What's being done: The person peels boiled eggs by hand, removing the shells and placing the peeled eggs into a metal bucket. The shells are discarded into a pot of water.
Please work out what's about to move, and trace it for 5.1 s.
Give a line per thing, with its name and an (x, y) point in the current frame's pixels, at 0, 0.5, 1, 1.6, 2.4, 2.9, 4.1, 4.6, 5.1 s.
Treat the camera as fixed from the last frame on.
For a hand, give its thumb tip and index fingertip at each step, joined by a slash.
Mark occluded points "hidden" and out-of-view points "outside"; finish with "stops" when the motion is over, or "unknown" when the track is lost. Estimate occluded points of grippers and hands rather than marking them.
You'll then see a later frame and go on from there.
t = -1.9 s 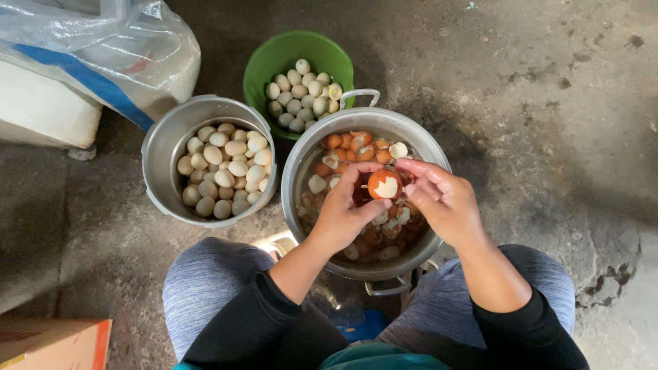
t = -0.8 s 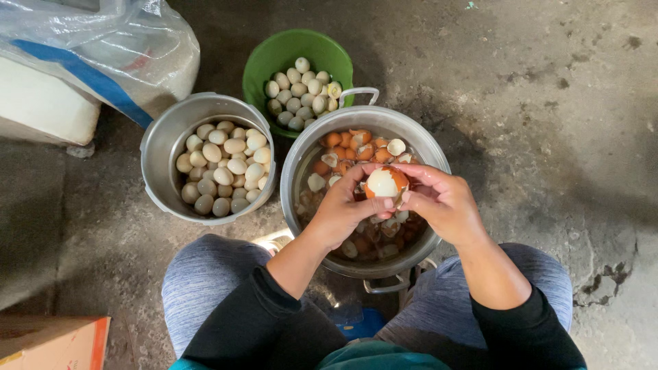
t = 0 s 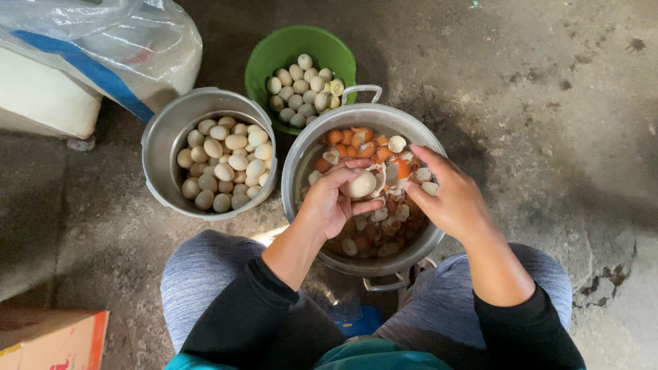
boiled egg: (359, 184) (354, 207) (225, 176) hidden hidden hidden hidden hidden hidden
boiled egg: hidden hidden hidden hidden (360, 212) hidden (363, 183) (373, 187) (371, 185)
left hand: (353, 170)/(367, 162) (342, 164)/(349, 170) (247, 136)/(255, 123) (217, 131)/(217, 110) (256, 135)/(259, 116) (294, 145)/(297, 127) (351, 188)/(356, 161) (371, 205)/(376, 172) (371, 198)/(372, 169)
right hand: (412, 182)/(418, 147) (348, 194)/(345, 190) (332, 215)/(326, 207) (352, 228)/(352, 221) (355, 217)/(357, 204) (348, 245)/(349, 237) (361, 205)/(369, 161) (381, 203)/(390, 186) (381, 205)/(389, 183)

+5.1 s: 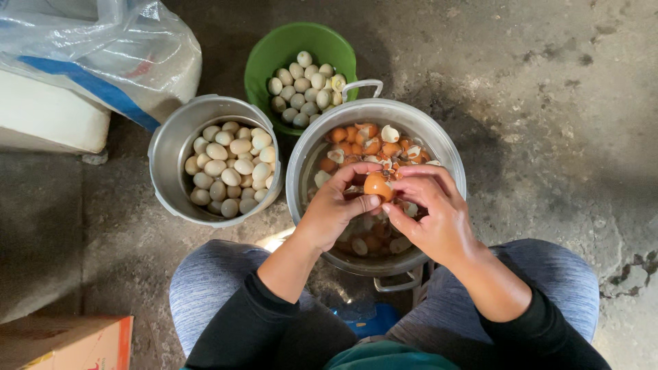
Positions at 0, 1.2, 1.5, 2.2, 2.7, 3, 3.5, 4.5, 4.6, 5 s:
boiled egg: (377, 187) (386, 188) (390, 191) (391, 192) (393, 190) (394, 193) (391, 194) (377, 186) stops
left hand: (378, 200)/(378, 169) (392, 205)/(388, 172) (382, 192)/(386, 168) (382, 194)/(388, 171) (401, 211)/(396, 171) (407, 221)/(402, 175) (403, 214)/(396, 175) (387, 183)/(385, 181) (388, 189)/(383, 181) (383, 182)/(387, 181)
right hand: (388, 207)/(395, 184) (404, 199)/(400, 179) (421, 182)/(415, 170) (424, 189)/(416, 173) (453, 176)/(439, 168) (407, 204)/(412, 172) (400, 212)/(402, 180) (387, 207)/(391, 174) (392, 207)/(393, 178) (404, 198)/(403, 185)

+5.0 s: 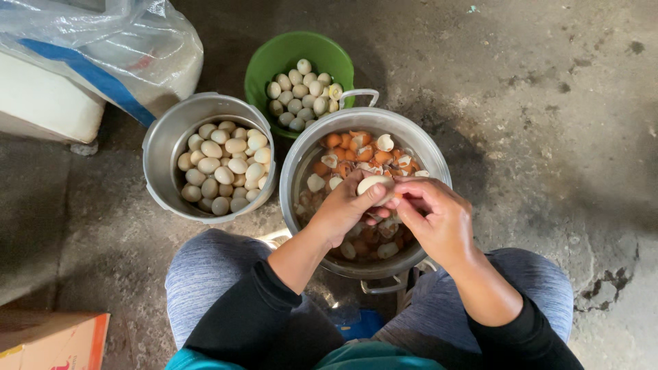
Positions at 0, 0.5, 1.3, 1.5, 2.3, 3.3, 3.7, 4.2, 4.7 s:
boiled egg: hidden hidden hidden hidden hidden (364, 213) (355, 205) (371, 190) (383, 189)
left hand: (381, 183)/(383, 183) (361, 167)/(379, 182) (162, 131)/(196, 114) (125, 134)/(158, 120) (212, 122)/(232, 113) (312, 147)/(321, 142) (340, 160)/(342, 150) (369, 201)/(377, 170) (381, 202)/(384, 173)
right hand: (399, 199)/(399, 187) (425, 165)/(402, 160) (334, 219)/(335, 215) (356, 245)/(356, 234) (355, 236)/(353, 223) (354, 211)/(367, 203) (349, 216)/(354, 193) (377, 207)/(384, 184) (393, 206)/(406, 185)

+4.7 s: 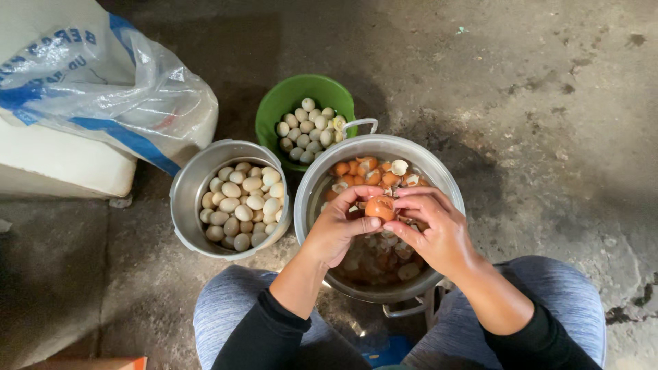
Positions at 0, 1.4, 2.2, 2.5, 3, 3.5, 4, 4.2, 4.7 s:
boiled egg: (379, 209) (384, 204) (387, 205) (391, 208) (390, 196) (389, 198) (388, 200) stops
left hand: (379, 221)/(379, 193) (375, 211)/(375, 186) (389, 222)/(380, 191) (384, 216)/(382, 189) (386, 212)/(383, 185) (384, 213)/(382, 186) (391, 216)/(386, 188) (392, 219)/(388, 191) (380, 211)/(387, 190)
right hand: (390, 223)/(399, 202) (396, 216)/(409, 212) (403, 214)/(403, 196) (423, 192)/(419, 185) (400, 205)/(396, 180) (411, 201)/(407, 183) (389, 220)/(385, 181) (395, 223)/(386, 188) (405, 214)/(401, 196)

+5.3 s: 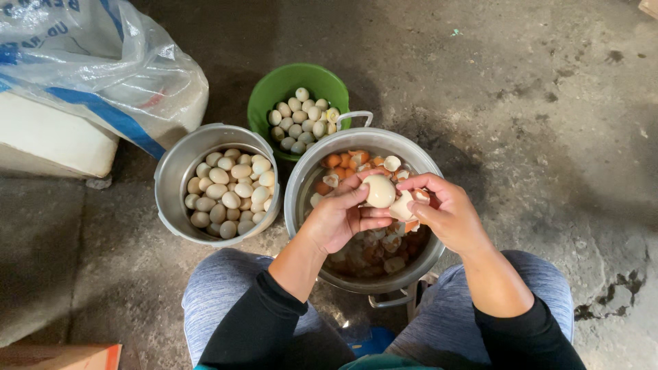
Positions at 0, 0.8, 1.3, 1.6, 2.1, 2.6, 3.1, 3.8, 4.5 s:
boiled egg: (378, 191) (356, 217) (354, 207) (373, 195) (402, 194) (353, 202) (256, 157) stops
left hand: (364, 185)/(380, 172) (303, 182)/(303, 165) (305, 193)/(309, 187) (339, 180)/(340, 185) (364, 241)/(359, 230) (369, 245)/(368, 242) (363, 230)/(361, 223) (358, 220)/(351, 213) (346, 203)/(326, 192)
right hand: (410, 204)/(402, 186) (342, 209)/(340, 209) (351, 194)/(342, 200) (372, 167)/(358, 179) (394, 188)/(393, 179) (341, 191)/(339, 191) (354, 156)/(351, 153) (355, 194)/(354, 179) (348, 256)/(346, 255)

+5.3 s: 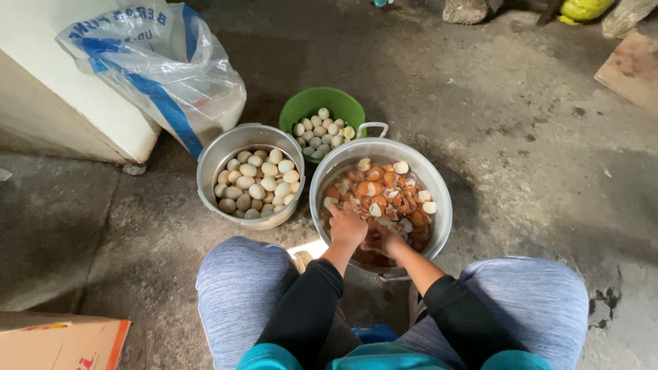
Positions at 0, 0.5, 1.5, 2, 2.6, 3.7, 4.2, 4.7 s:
left hand: (363, 217)/(351, 199) (381, 221)/(370, 203) (395, 190)/(389, 164) (390, 190)/(389, 160) (394, 188)/(393, 154) (402, 190)/(391, 165) (398, 185)/(389, 163) (398, 196)/(386, 170)
right hand: (362, 234)/(361, 230) (358, 248)/(359, 237) (403, 181)/(403, 166) (398, 182)/(395, 168) (401, 183)/(400, 170) (403, 183)/(401, 169) (408, 176)/(407, 162) (400, 175)/(401, 164)

